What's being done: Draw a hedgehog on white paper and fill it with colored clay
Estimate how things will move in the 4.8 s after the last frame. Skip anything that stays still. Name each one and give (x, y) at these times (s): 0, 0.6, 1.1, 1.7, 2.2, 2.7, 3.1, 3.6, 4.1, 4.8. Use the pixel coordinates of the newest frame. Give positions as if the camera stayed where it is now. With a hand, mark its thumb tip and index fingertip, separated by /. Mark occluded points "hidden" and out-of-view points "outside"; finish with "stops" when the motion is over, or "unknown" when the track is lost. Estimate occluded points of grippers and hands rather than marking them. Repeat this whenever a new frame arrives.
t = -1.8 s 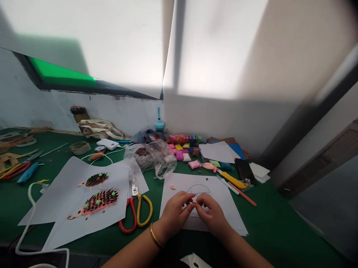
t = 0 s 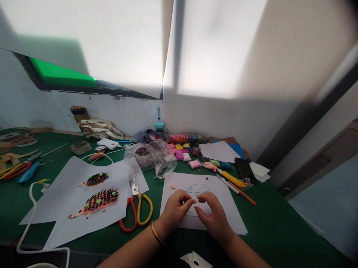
small peach clay piece: (195, 201) (195, 200) (195, 201) (196, 202) (194, 200) (197, 195) (190, 190) (189, 190) (189, 189) (192, 194)
left hand: (195, 201)/(192, 204) (196, 201)/(194, 204) (196, 202)/(194, 205) (196, 204)/(195, 207) (195, 202)/(195, 204) (189, 202)/(192, 200) (190, 209)/(191, 209) (189, 209)/(190, 208) (188, 191)/(187, 188) (190, 193)/(191, 195)
right hand: (197, 206)/(197, 200) (196, 207)/(193, 199) (198, 204)/(195, 204) (199, 201)/(195, 202) (198, 203)/(194, 201) (199, 194)/(198, 193) (192, 189)/(192, 189) (191, 189)/(190, 189) (191, 186)/(191, 186) (193, 192)/(193, 196)

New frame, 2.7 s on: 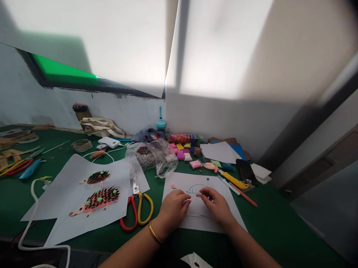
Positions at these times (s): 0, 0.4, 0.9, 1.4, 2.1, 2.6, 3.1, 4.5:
small peach clay piece: (198, 195) (191, 190) (190, 190) (191, 189) (193, 194) (193, 197) stops
left hand: (190, 202)/(193, 200) (191, 209)/(192, 209) (190, 209)/(191, 208) (189, 191)/(188, 189) (191, 194)/(192, 196) (193, 196)/(194, 202) (194, 198)/(195, 204) (195, 196)/(195, 205)
right hand: (200, 194)/(199, 193) (193, 189)/(193, 190) (192, 189)/(191, 189) (192, 186)/(192, 187) (194, 192)/(194, 196) (195, 201)/(192, 196) stops

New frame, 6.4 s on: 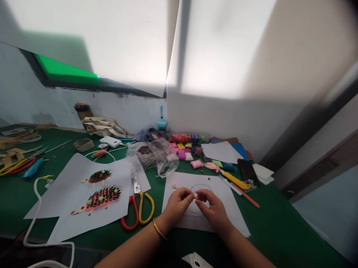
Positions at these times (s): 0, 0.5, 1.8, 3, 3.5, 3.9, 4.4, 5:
left hand: (195, 196)/(194, 198) (196, 197)/(196, 199) (197, 198)/(193, 192) (196, 196)/(195, 198) (199, 199)/(198, 202) (196, 196)/(195, 199) (193, 194)/(194, 196) (186, 202)/(188, 195)
right hand: (197, 200)/(195, 196) (198, 200)/(196, 202) (198, 197)/(197, 201) (196, 201)/(196, 194) (196, 202)/(195, 201) (198, 198)/(197, 200) (199, 195)/(199, 196) (194, 189)/(193, 190)

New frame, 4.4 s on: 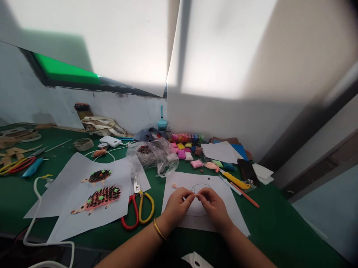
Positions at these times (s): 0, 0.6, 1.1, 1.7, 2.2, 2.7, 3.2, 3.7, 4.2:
left hand: (193, 194)/(194, 196) (186, 201)/(188, 194) (187, 201)/(188, 194) (188, 201)/(191, 194) (188, 200)/(191, 194) (190, 201)/(196, 193) stops
right hand: (199, 194)/(199, 195) (193, 189)/(193, 189) (194, 189)/(193, 190) (195, 189)/(192, 191) (201, 191)/(198, 192) (199, 192)/(197, 193) (198, 193)/(195, 195) (199, 192)/(195, 193) (199, 193)/(193, 191)

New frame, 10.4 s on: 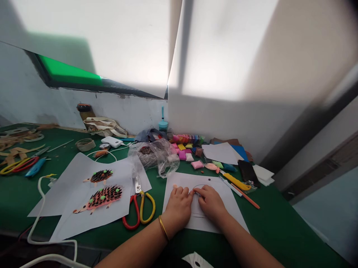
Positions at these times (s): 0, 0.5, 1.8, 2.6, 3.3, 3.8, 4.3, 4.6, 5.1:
left hand: (189, 201)/(194, 191) (189, 200)/(194, 191) (188, 201)/(195, 192) (190, 198)/(195, 190) (188, 199)/(194, 193) (187, 199)/(192, 193) (187, 199)/(192, 196) (185, 198)/(191, 188) (182, 196)/(188, 185)

